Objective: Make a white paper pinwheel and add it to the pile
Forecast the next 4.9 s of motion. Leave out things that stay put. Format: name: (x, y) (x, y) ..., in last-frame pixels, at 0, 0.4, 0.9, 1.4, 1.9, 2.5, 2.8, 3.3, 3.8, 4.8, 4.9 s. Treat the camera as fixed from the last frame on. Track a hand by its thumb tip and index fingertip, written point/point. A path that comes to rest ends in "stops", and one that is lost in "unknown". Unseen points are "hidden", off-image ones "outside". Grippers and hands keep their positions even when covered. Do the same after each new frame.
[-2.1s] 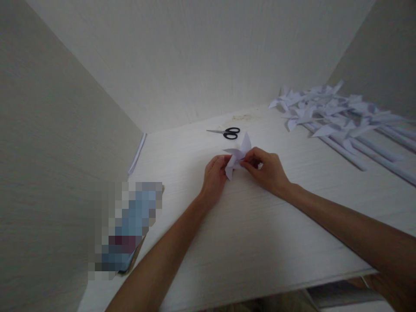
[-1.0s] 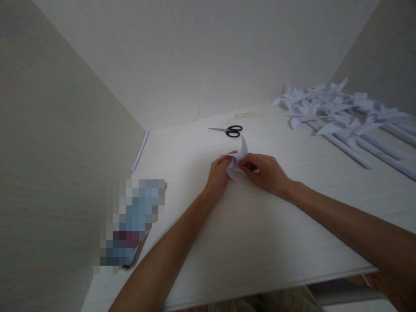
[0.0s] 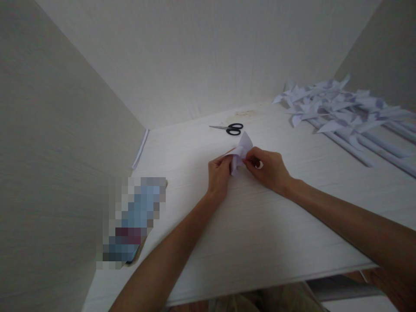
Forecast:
white paper pinwheel head: (239, 153) (240, 153) (247, 148) (248, 150) (247, 150) (246, 155) stops
left hand: (234, 155)/(240, 159) (236, 156)/(240, 161) (242, 159)/(238, 145) (245, 163)/(238, 146) (245, 162)/(243, 148) (245, 161)/(241, 144) (246, 161)/(243, 146) (246, 160)/(244, 147) (246, 159)/(245, 148) (241, 158)/(243, 148) (241, 158)/(243, 148)
right hand: (247, 162)/(248, 164) (248, 161)/(248, 163) (251, 155)/(253, 155) (253, 156)/(252, 160) (251, 155)/(250, 163) (245, 158)/(244, 159) (246, 159)/(242, 157) stops

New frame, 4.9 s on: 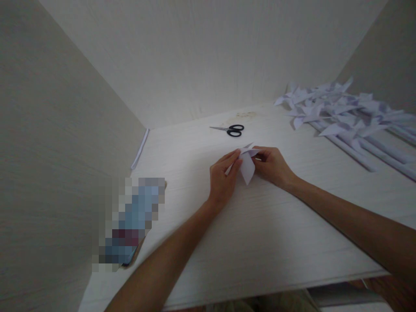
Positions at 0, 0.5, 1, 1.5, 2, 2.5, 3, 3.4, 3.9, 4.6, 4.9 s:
white paper pinwheel head: (247, 159) (248, 159) (248, 159) (249, 158) (250, 158) (250, 156) (249, 154) (245, 156) (237, 159) stops
left hand: (242, 160)/(245, 150) (242, 161)/(241, 150) (242, 161)/(241, 153) (243, 161)/(242, 154) (243, 161)/(245, 153) (243, 161)/(244, 150) (242, 161)/(244, 151) (238, 158)/(244, 153) (231, 156)/(233, 167) (231, 155)/(229, 172) (231, 156)/(229, 172)

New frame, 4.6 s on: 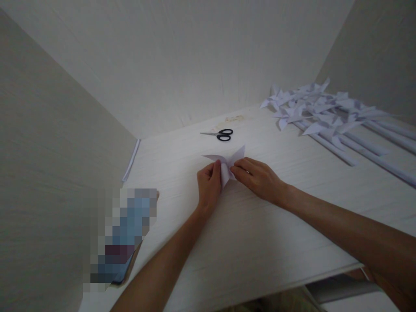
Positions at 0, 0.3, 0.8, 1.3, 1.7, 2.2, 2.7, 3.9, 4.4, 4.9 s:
white paper pinwheel head: (226, 166) (227, 166) (228, 166) (229, 163) (230, 162) stops
left hand: (220, 161)/(219, 177) (221, 162)/(220, 177) (223, 162)/(224, 176) (225, 166)/(231, 163) (227, 167)/(233, 164) (227, 168)/(233, 168) (229, 167)/(233, 167) (233, 170)/(238, 170) (232, 169)/(237, 170) (230, 168)/(236, 170)
right hand: (236, 172)/(235, 176) (235, 172)/(235, 177) (234, 171)/(234, 176) (238, 162)/(235, 167) (237, 162)/(235, 167) (236, 163)/(239, 160) (238, 159)/(239, 161) (238, 160)/(241, 165) (236, 160)/(238, 164) (239, 159)/(239, 161)

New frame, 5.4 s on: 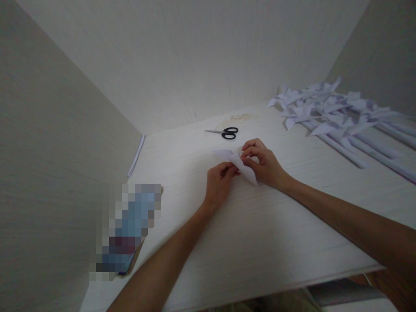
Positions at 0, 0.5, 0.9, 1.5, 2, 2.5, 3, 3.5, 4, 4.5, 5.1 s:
white paper pinwheel head: (237, 162) (237, 163) (237, 162) (224, 157) (225, 159) (221, 151) (222, 155) (239, 162) (241, 164) stops
left hand: (236, 168)/(241, 168) (235, 168)/(241, 169) (236, 167)/(241, 171) (229, 166)/(234, 168) (227, 165)/(224, 168) (223, 160)/(226, 163) (226, 162)/(226, 168) (239, 165)/(239, 176) (239, 166)/(240, 174) (239, 166)/(237, 170) (231, 163)/(231, 166)
right hand: (241, 159)/(242, 161) (240, 161)/(242, 165) (240, 161)/(242, 162) (256, 144)/(256, 143) (253, 147)/(253, 145) (252, 148)/(252, 146) (251, 149)/(251, 147) (246, 160)/(241, 161) (247, 167)/(239, 165) (246, 167)/(242, 164) (247, 169)/(243, 165)

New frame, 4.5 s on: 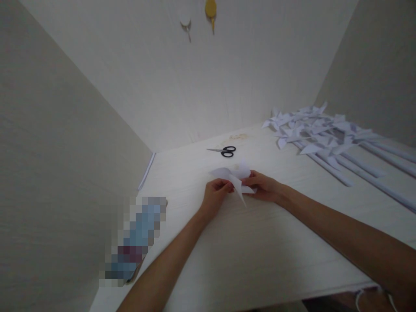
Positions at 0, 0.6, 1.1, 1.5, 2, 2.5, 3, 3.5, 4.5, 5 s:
white paper pinwheel head: (236, 179) (236, 181) (238, 182) (238, 177) (238, 177) (238, 176) (248, 161) (247, 161) (248, 166) (245, 168)
rolled white paper stick: (147, 172) (147, 172) (147, 172) (147, 172) (147, 167) (156, 154) (231, 208) (227, 224) (220, 232) (226, 231)
left hand: (234, 183)/(234, 186) (228, 180)/(228, 183) (218, 179)/(220, 183) (168, 168)/(166, 166) (157, 166)/(152, 165) (164, 152)/(161, 151) (232, 183)/(232, 169) (236, 181)/(239, 176) (241, 184)/(242, 184) (236, 178)/(242, 182)
right hand: (239, 184)/(237, 181) (239, 186)/(237, 182) (238, 189)/(237, 185) (237, 182)/(239, 178) (238, 180)/(239, 176) (239, 178)/(240, 175) (248, 166)/(248, 165) (248, 169)/(246, 167) (248, 171)/(246, 169) (246, 173)/(245, 170)

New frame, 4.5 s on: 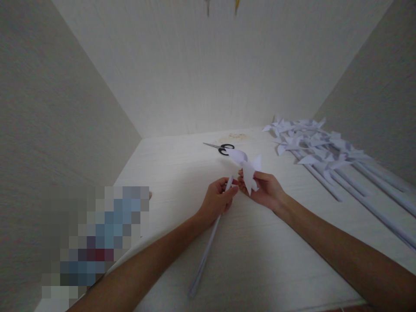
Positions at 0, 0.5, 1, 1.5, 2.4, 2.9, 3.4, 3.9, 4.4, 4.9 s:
white paper pinwheel head: (248, 168) (245, 169) (243, 170) (242, 171) (239, 173) (239, 172) (239, 171) (238, 169) (221, 161) (210, 158)
rolled white paper stick: (211, 237) (220, 236) (220, 234) (219, 233) (218, 233) (218, 232) (222, 235) (217, 233) (213, 232) (229, 234)
left hand: (239, 186)/(239, 186) (234, 179)/(239, 184) (236, 180)/(237, 192) (236, 181)/(237, 193) (237, 181)/(235, 197) (236, 181)/(236, 196) (238, 184)/(235, 191) (234, 183)/(234, 193) (221, 173)/(225, 180) (218, 171)/(221, 173)
right hand: (247, 173)/(245, 171) (245, 175)/(244, 172) (244, 175)/(243, 171) (243, 176)/(242, 171) (243, 179)/(237, 175) (243, 178)/(239, 174) (244, 176)/(239, 175) (250, 169)/(234, 169) (251, 158)/(242, 165) (239, 173)/(240, 178)

